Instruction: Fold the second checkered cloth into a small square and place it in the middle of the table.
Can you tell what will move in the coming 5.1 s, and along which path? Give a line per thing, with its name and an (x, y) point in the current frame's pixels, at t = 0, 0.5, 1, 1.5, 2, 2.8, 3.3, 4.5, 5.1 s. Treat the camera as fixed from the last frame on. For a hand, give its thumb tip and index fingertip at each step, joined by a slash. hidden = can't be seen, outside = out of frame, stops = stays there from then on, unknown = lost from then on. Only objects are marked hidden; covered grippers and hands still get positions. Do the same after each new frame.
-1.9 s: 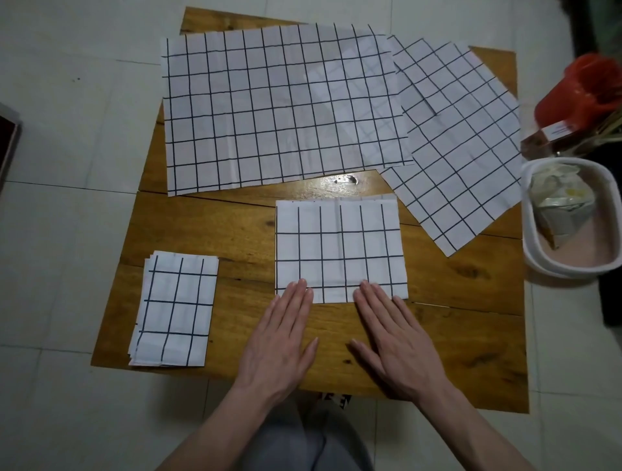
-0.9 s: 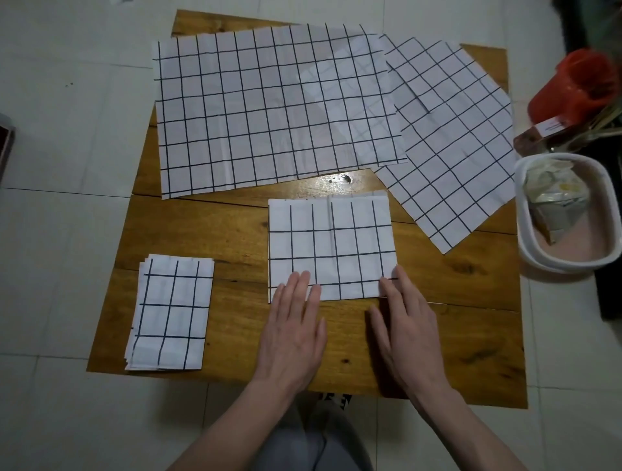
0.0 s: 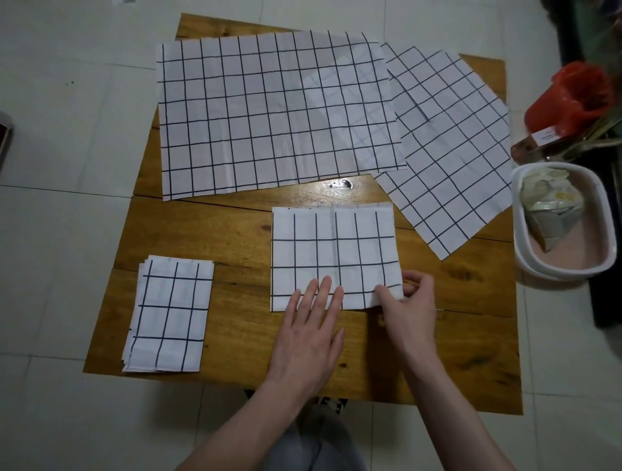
white checkered cloth: (335, 256) (341, 262) (312, 260) (311, 266) (318, 260) (324, 263) (323, 263) (327, 273) (303, 304)
left hand: (340, 328)/(334, 288) (315, 326)/(305, 291) (305, 326)/(293, 282) (284, 326)/(286, 291) (300, 311)/(290, 277) (303, 329)/(295, 286) (301, 327)/(291, 286) (302, 305)/(293, 277) (290, 314)/(284, 273)
right hand: (380, 284)/(402, 272) (389, 287)/(379, 297) (310, 305)/(312, 274) (316, 320)/(315, 272) (330, 307)/(329, 275) (317, 323)/(316, 286) (312, 334)/(319, 289) (342, 265)/(349, 234) (319, 323)/(329, 285)

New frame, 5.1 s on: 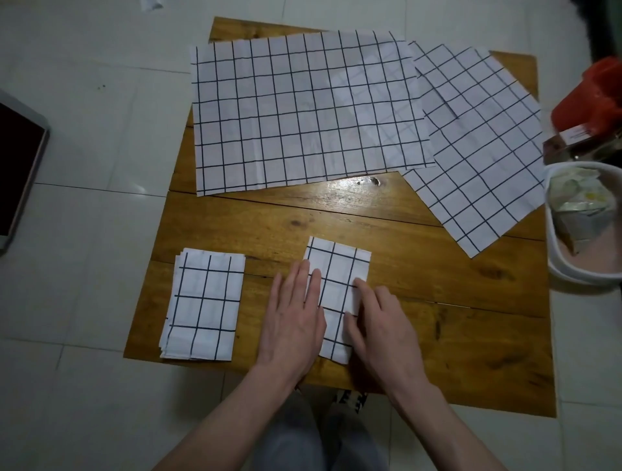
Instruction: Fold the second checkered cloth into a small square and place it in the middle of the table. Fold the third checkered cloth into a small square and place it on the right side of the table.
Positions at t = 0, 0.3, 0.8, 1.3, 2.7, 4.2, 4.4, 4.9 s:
white checkered cloth: (332, 298) (324, 305) (305, 315) stops
left hand: (319, 307)/(313, 267) (312, 315)/(302, 276) (296, 326)/(283, 287) (259, 299)/(246, 259) unknown
right hand: (348, 317)/(358, 280) (332, 318)/(338, 278) (312, 328)/(318, 289) (329, 309)/(351, 251) unknown

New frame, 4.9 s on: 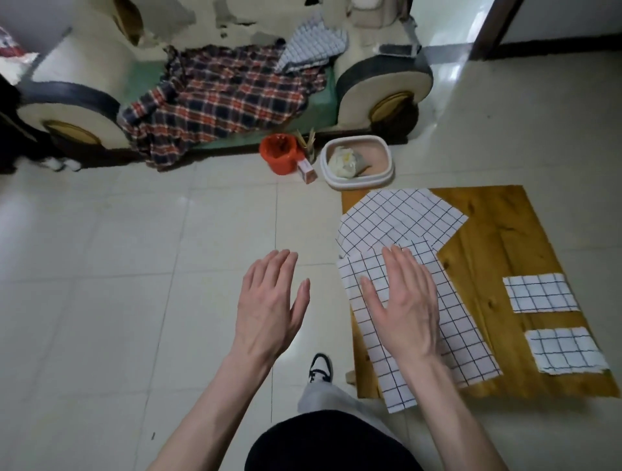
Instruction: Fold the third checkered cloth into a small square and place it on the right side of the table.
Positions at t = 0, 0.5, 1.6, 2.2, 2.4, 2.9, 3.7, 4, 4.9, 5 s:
white checkered cloth: (413, 319) (413, 319) (413, 319) (402, 317) (402, 318) (405, 326) (408, 330) (405, 329) (424, 316) (431, 314)
left hand: (301, 280)/(290, 256) (355, 211)/(354, 194) (403, 260)/(414, 255) (376, 313)/(392, 309) (371, 315)/(390, 310) (385, 313)/(399, 307) (394, 307)/(411, 301) (399, 303)/(406, 303) (434, 284)/(434, 284) (447, 280)/(446, 280)
right hand: (368, 279)/(389, 250) (400, 237)/(430, 226) (419, 296)/(444, 306) (400, 325)/(418, 331) (399, 328)/(416, 336) (377, 328)/(397, 341) (419, 350)/(432, 352) (414, 349)/(421, 351) (449, 346)/(450, 348) (459, 349)/(460, 348)

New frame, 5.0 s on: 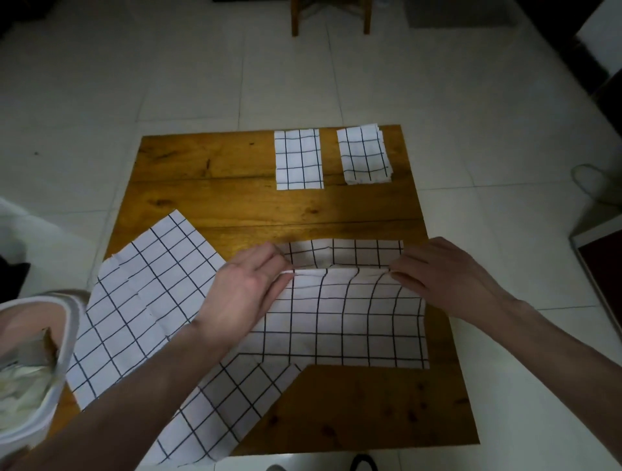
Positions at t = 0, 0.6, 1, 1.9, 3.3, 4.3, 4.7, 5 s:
white checkered cloth: (340, 303) (336, 250) (335, 297) (336, 308) (334, 308) (357, 311) (353, 310) (337, 310)
left hand: (290, 271)/(286, 270) (260, 297)/(271, 284) (260, 364)/(282, 340) (320, 411)/(314, 370) (302, 408)/(289, 368) (370, 406)/(352, 361) (372, 401)/(359, 360) (343, 390)/(327, 347)
right hand: (396, 272)/(396, 270) (418, 286)/(402, 271) (417, 376)/(397, 344) (321, 410)/(333, 365) (411, 387)/(428, 358) (455, 355)/(459, 348) (442, 341)/(444, 341) (402, 338)/(407, 319)

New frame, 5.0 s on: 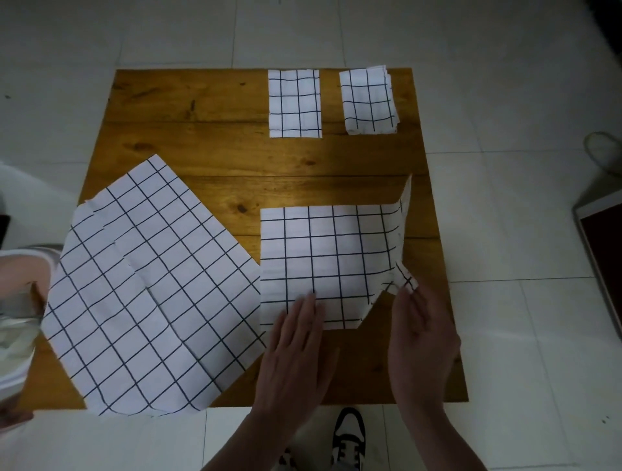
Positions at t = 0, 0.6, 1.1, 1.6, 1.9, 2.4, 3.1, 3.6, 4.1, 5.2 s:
white checkered cloth: (332, 264) (305, 270) (302, 270) (303, 270) (305, 270) (306, 272) (340, 270) (333, 263) (330, 266) (328, 267)
left hand: (334, 345)/(319, 303) (300, 357)/(278, 308) (283, 355)/(275, 309) (269, 339)/(262, 307) (300, 346)/(296, 308) (298, 360)/(293, 322) (307, 320)/(284, 289) (321, 351)/(307, 313) (316, 352)/(312, 313) (307, 355)/(285, 314)
right hand: (402, 294)/(407, 275) (301, 325)/(297, 303) (283, 348)/(282, 314) (330, 333)/(332, 303) (333, 333)/(336, 304) (339, 336)/(338, 305) (332, 345)/(330, 322) (345, 323)/(348, 287) (325, 352)/(325, 317) (376, 331)/(389, 298)

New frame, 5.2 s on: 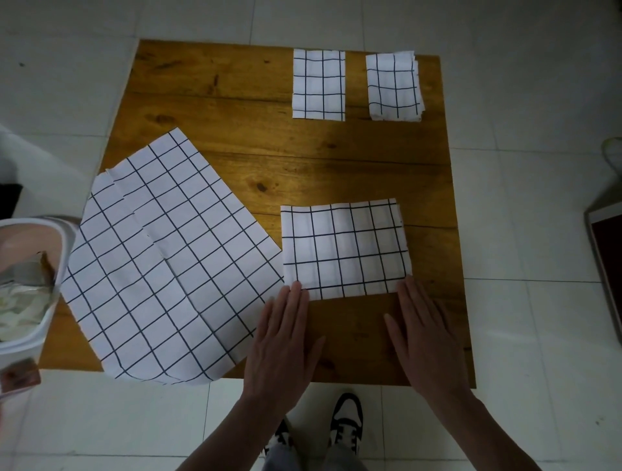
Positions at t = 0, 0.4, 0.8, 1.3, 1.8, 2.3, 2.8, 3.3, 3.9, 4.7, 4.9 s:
white checkered cloth: (345, 250) (353, 258) (355, 260) (359, 262) (329, 257) (314, 256) (311, 259) (333, 264) stops
left hand: (321, 334)/(300, 293) (339, 336)/(323, 297) (348, 341)/(343, 303) (352, 343)/(350, 308) (325, 335)/(313, 295) (311, 334)/(293, 297) (309, 332)/(299, 297) (306, 297)/(285, 265) (324, 346)/(314, 309) (331, 354)/(313, 312) (334, 356)/(313, 312)
right hand: (389, 315)/(404, 284) (407, 312)/(413, 290) (394, 289)/(419, 287) (401, 289)/(415, 277) (356, 282)/(356, 259) (300, 293)/(312, 266) (328, 281)/(316, 259) (342, 294)/(338, 270) (334, 339)/(330, 302) (366, 322)/(370, 280) (380, 310)/(388, 269)

